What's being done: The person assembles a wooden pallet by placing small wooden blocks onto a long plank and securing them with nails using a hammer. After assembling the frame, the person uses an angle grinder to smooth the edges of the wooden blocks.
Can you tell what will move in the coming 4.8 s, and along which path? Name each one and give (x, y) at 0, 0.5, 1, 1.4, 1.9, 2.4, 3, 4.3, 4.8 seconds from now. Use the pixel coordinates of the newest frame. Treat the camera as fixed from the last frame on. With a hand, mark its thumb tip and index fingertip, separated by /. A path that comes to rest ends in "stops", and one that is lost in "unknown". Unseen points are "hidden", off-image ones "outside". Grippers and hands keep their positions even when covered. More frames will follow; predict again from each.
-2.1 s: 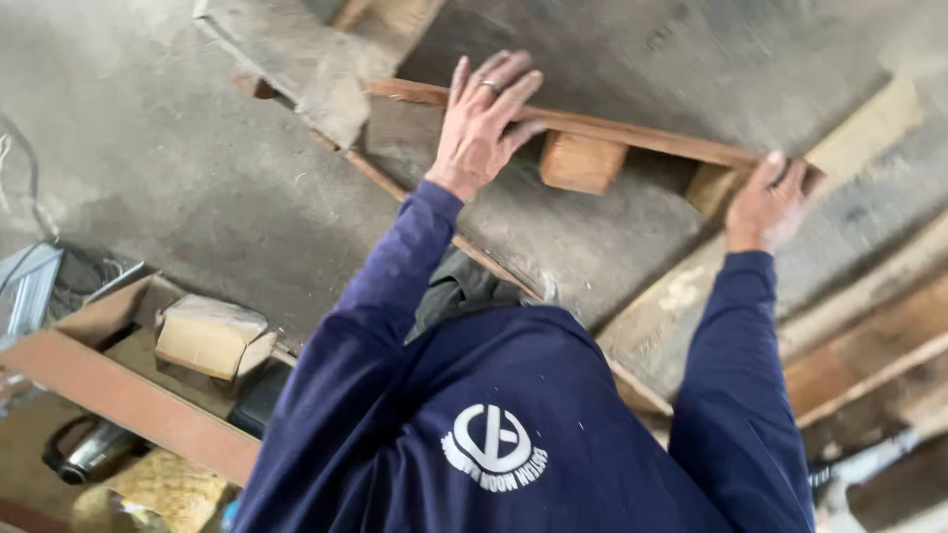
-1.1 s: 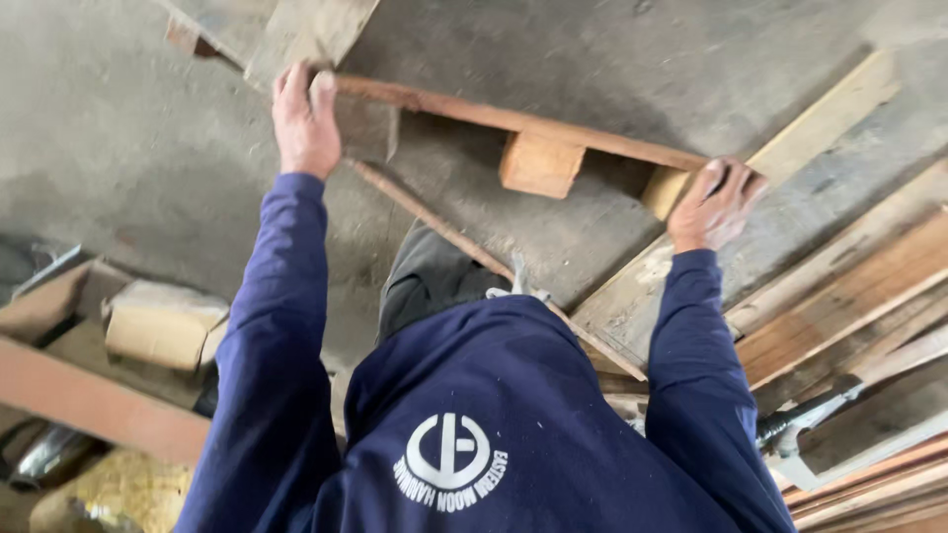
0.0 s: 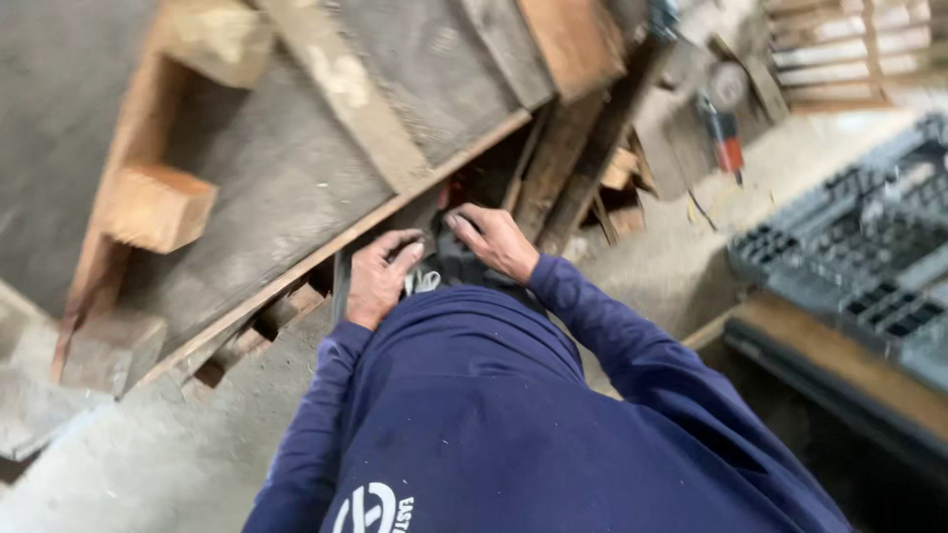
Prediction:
angle grinder: (723, 121) (723, 121) (723, 121) (723, 121) (673, 97) (689, 174) (657, 244) (429, 224) (373, 163)
left hand: (420, 253)/(421, 239) (540, 279)/(541, 261) (611, 292)/(607, 290) (664, 238)/(652, 227) (679, 231)/(666, 227) (699, 228)/(677, 217) (642, 327)/(629, 301) (414, 376)/(406, 351) (384, 304)/(344, 270)
right hand: (455, 224)/(454, 222) (556, 306)/(551, 299) (600, 300)/(595, 295) (685, 223)/(682, 219) (682, 121)/(712, 97) (702, 183)/(698, 180) (659, 280)/(639, 256) (392, 292)/(393, 282) (339, 233)/(345, 203)

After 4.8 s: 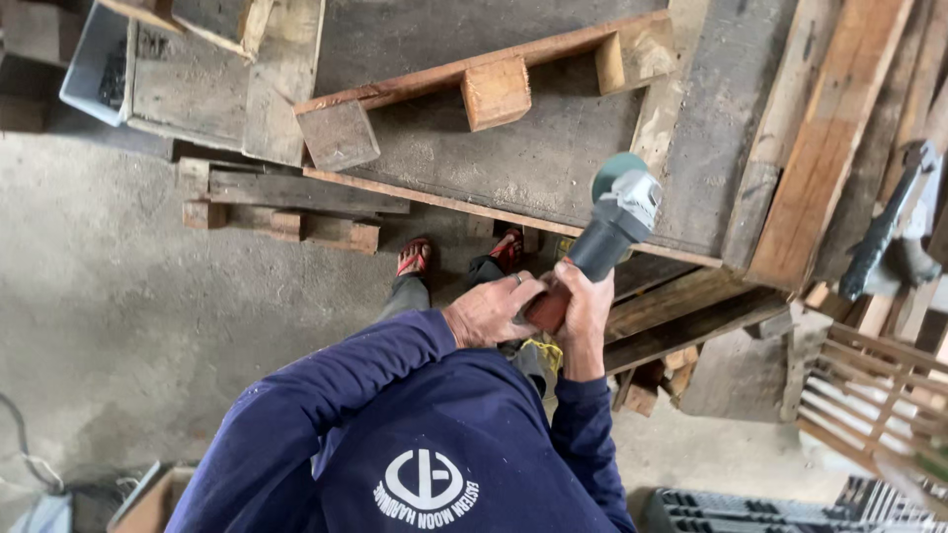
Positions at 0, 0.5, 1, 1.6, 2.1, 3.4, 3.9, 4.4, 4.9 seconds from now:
angle grinder: (598, 246) (645, 171) (614, 169) (527, 147) (530, 147) (561, 137) (560, 132) (561, 146) (555, 149)
left hand: (539, 332)/(543, 290) (605, 279)/(598, 230) (583, 256)/(562, 213) (562, 182)/(559, 180) (565, 183)/(561, 181) (593, 174)/(588, 173) (594, 168)/(594, 168) (599, 172)/(595, 167) (591, 176)/(587, 165)
right hand: (565, 268)/(579, 255) (609, 206)/(611, 195) (585, 217)/(596, 194) (529, 215)/(548, 182) (533, 213)/(551, 180) (554, 200)/(573, 177) (563, 199)/(574, 173) (570, 205)/(578, 161) (564, 210)/(580, 160)

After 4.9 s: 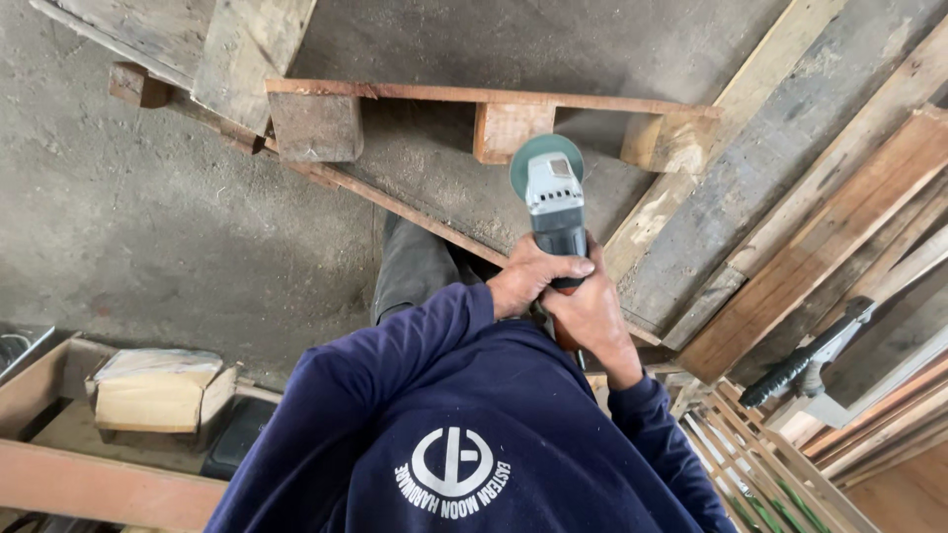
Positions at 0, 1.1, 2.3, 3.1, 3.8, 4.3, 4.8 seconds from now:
angle grinder: (557, 224) (556, 192) (566, 177) (699, 188) (742, 192) (621, 179) (544, 182)
left hand: (585, 264)/(585, 241) (585, 245)/(585, 232) (594, 218)/(590, 203) (722, 228)/(714, 213) (763, 234)/(755, 219) (654, 216)/(648, 197) (575, 222)/(576, 205)
right hand: (541, 285)/(581, 226) (538, 278)/(570, 224) (545, 246)/(584, 188) (670, 239)/(715, 201) (716, 241)/(759, 204) (606, 241)/(647, 181) (535, 253)/(571, 189)

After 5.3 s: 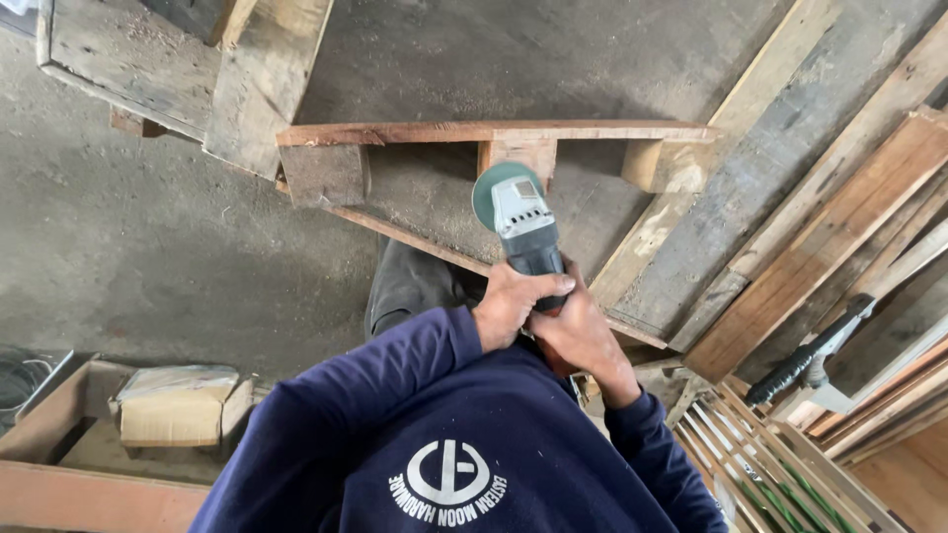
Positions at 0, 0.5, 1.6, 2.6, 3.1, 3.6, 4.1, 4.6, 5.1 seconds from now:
angle grinder: (530, 247) (536, 251) (561, 275) (549, 273) (558, 257) (681, 236) (690, 240) (701, 245) (689, 257)
left hand: (568, 278)/(566, 262) (566, 290)/(566, 280) (593, 309)/(587, 289) (581, 306)/(576, 281) (593, 294)/(584, 270) (704, 276)/(698, 257) (714, 283)/(701, 261) (732, 280)/(722, 261) (720, 291)/(709, 276)
right hand: (526, 307)/(552, 244) (527, 320)/(554, 265) (551, 327)/(579, 276) (542, 326)/(570, 266) (556, 317)/(584, 257) (656, 285)/(700, 245) (666, 288)/(693, 260) (673, 290)/(699, 259) (669, 302)/(691, 271)

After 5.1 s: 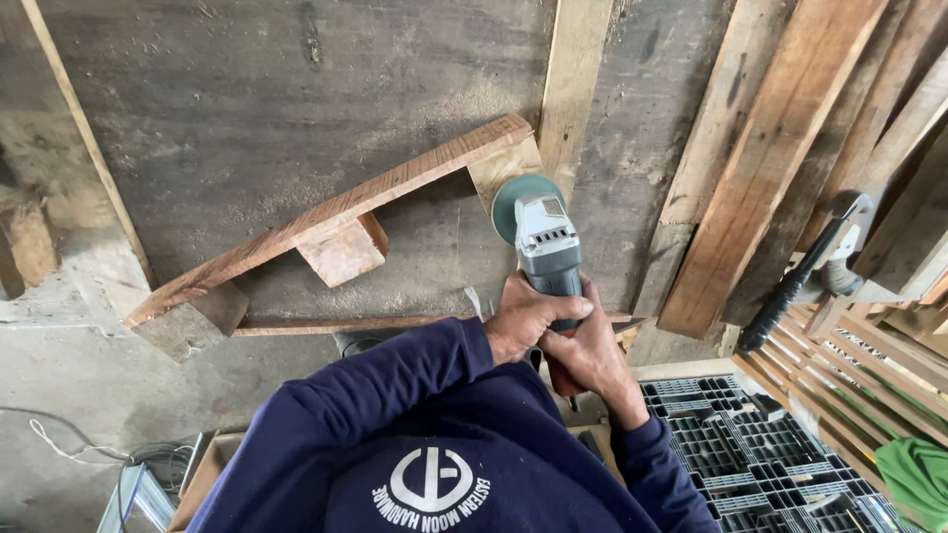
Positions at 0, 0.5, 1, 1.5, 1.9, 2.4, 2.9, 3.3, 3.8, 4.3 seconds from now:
angle grinder: (551, 268) (544, 260) (536, 253) (555, 263) (561, 260) (555, 260) (542, 277) (540, 274) (566, 245) (567, 247)
left hand: (584, 303)/(579, 282) (577, 300)/(579, 278) (565, 299)/(564, 275) (584, 304)/(582, 277) (587, 307)/(585, 279) (581, 307)/(582, 274) (573, 315)/(572, 275) (573, 314)/(574, 279) (599, 292)/(596, 268) (596, 295)/(591, 268)
right hand: (535, 330)/(571, 272) (532, 326)/(572, 262) (522, 321)/(561, 258) (532, 324)/(571, 268) (537, 324)/(580, 268) (543, 322)/(588, 264) (532, 322)/(579, 260) (536, 327)/(580, 266) (550, 318)/(601, 253) (547, 317)/(596, 256)

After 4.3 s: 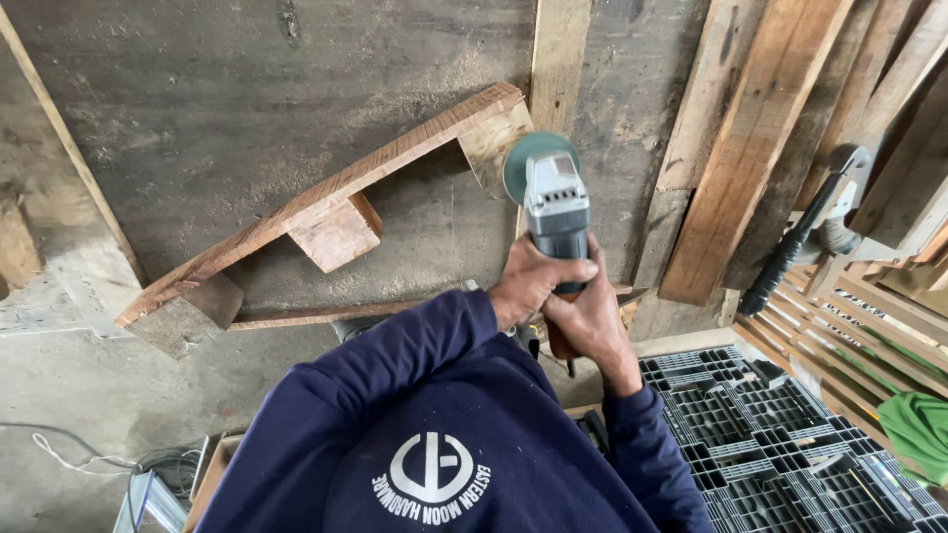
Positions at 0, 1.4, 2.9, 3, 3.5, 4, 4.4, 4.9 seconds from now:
angle grinder: (558, 225) (536, 226) (543, 209) (542, 220) (544, 248) (549, 278) (415, 343) (359, 359)
left hand: (589, 272)/(583, 246) (569, 267)/(567, 233) (578, 251)/(579, 237) (577, 258)/(574, 236) (578, 284)/(571, 255) (585, 312)/(582, 282) (452, 384)/(446, 346) (396, 390)/(389, 358)
right hand: (541, 296)/(588, 233) (526, 286)/(577, 214) (536, 287)/(576, 217) (531, 287)/(575, 216) (537, 318)/(576, 247) (540, 349)/(552, 282) (416, 403)/(438, 334) (368, 416)/(391, 343)

